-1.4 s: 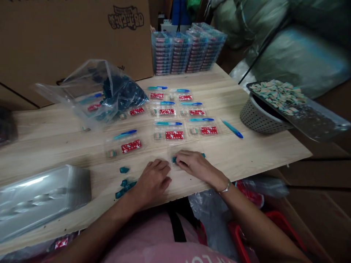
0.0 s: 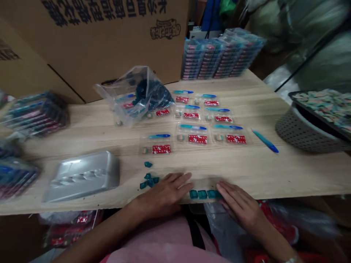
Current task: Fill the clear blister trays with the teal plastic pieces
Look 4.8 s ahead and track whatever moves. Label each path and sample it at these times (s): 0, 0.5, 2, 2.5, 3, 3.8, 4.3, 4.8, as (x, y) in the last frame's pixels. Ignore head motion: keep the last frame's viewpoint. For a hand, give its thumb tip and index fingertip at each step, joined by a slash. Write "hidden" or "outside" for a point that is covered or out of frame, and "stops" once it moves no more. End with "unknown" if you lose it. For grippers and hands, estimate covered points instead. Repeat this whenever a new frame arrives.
clear blister tray: (204, 191) (155, 142) outside (18, 210) (12, 207) (32, 200) (15, 184) (15, 184)
blister tray with red packet and blue tool: (157, 145) (157, 147) outside (19, 218) (12, 214) (26, 209) hidden hidden
stack of filled blister trays: (14, 178) (14, 178) (14, 178) (14, 178) (23, 165) (39, 146) stops
teal plastic piece: (194, 194) (144, 139) hidden hidden hidden hidden hidden hidden
left hand: (182, 201)/(193, 183) (140, 146)/(138, 140) outside (29, 202)/outside unknown
right hand: (221, 196)/(217, 187) (164, 137)/(160, 130) (149, 168)/(151, 150) (134, 178)/(129, 168) (136, 179)/(129, 170) (147, 172)/(144, 163) (145, 197)/(139, 177) (175, 175)/(171, 166)

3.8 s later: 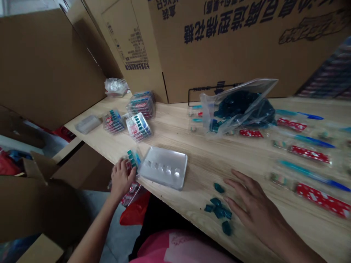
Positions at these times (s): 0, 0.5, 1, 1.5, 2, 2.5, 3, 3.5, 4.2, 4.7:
clear blister tray: (131, 161) (123, 144) stops
blister tray with red packet and blue tool: (129, 166) hidden hidden hidden (120, 148) stops
blister tray with red packet and blue tool: (313, 190) (313, 190) (313, 190) (313, 190) (301, 198) (300, 203) stops
handful of teal plastic pieces: hidden hidden hidden (230, 104) (233, 166) (224, 166) stops
left hand: (134, 166)/(129, 160) (137, 143)/(128, 132) unknown
right hand: (226, 195)/(221, 182) (214, 221)/(212, 193) (275, 229)/(267, 210) (316, 207)/(311, 187) (290, 223)/(285, 204) (228, 196)/(224, 199) (208, 187)/(208, 192) (219, 195)/(214, 200) (178, 190)/(178, 172) (168, 184)/(170, 166)

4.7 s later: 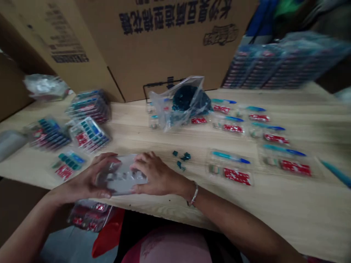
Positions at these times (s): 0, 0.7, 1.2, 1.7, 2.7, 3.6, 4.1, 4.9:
clear blister tray: hidden hidden (122, 171) (185, 191) (231, 206) (227, 208) (243, 212) (236, 214)
teal plastic piece: hidden hidden hidden hidden hidden (241, 200) (265, 207) (241, 219)
left hand: (110, 191)/(119, 161) (112, 188)/(121, 164) (114, 190)/(121, 162) (143, 208)/(134, 187) (185, 162)/(184, 163) (208, 212)/(209, 216) (217, 229)/(229, 228) (213, 224)/(215, 215)
right hand: (129, 194)/(131, 173) (137, 191)/(135, 177) (124, 189)/(122, 189) (208, 209)/(202, 221) (228, 199)/(224, 189) (240, 203)/(240, 203) (267, 212)/(265, 211) (244, 226)/(243, 227)

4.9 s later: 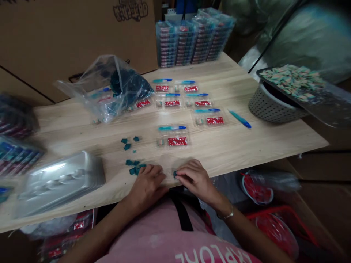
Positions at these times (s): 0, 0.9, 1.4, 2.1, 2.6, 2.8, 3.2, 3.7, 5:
clear blister tray: (174, 172) (166, 177) (166, 177) (166, 177) (164, 174) (164, 172) (169, 168) (171, 177) (171, 177)
teal plastic piece: hidden (129, 146) (149, 159) (154, 167) (167, 173) (166, 172) (164, 171) hidden hidden
teal plastic piece: hidden hidden hidden hidden hidden hidden (124, 141) (157, 168) hidden
teal plastic piece: hidden hidden hidden hidden hidden hidden hidden (120, 143) (156, 172)
left hand: (165, 187)/(165, 180) (130, 148)/(131, 145) (151, 162)/(148, 159) (154, 169)/(156, 165) (158, 176)/(164, 173) (157, 180)/(161, 174) (123, 142)/(128, 141) (153, 169)/(161, 162) (161, 176)/(164, 172)
right hand: (179, 177)/(179, 179) (134, 145)/(130, 145) (151, 162)/(150, 160) (157, 169)/(157, 169) (170, 174)/(168, 178) (168, 172)/(166, 177) (168, 173)/(167, 180) (156, 170)/(162, 168) (163, 173)/(160, 178)

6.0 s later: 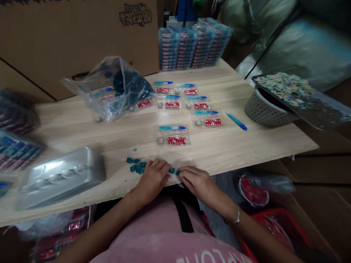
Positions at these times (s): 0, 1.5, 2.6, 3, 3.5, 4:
teal plastic piece: hidden (171, 201) (177, 195) (177, 201) (190, 175) hidden
left hand: (169, 175)/(173, 170) (175, 205)/(167, 198) (184, 206)/(175, 198) (180, 210)/(173, 204) (185, 181)/(186, 179) (170, 158)/(171, 149)
right hand: (183, 177)/(180, 183) (173, 204)/(177, 201) (184, 199)/(186, 198) (181, 197)/(183, 199) (193, 179)/(191, 181) (185, 190)/(183, 172)

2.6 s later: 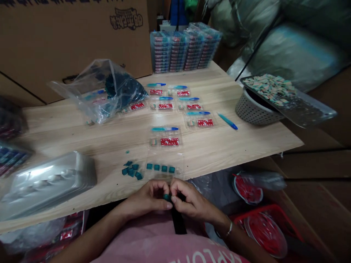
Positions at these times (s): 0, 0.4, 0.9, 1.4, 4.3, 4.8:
clear blister tray: (165, 167) (165, 167) (165, 167) (166, 168) hidden outside
teal plastic piece: (167, 197) (167, 203) (180, 176) hidden hidden hidden
left hand: (173, 207)/(165, 200) (169, 212)/(163, 206) (176, 182)/(177, 180) (162, 160)/(162, 151) unknown
right hand: (174, 200)/(176, 200) (171, 199)/(173, 200) (184, 180)/(181, 182) (177, 191)/(174, 173) (183, 136)/(184, 130) (136, 169)/(133, 171)

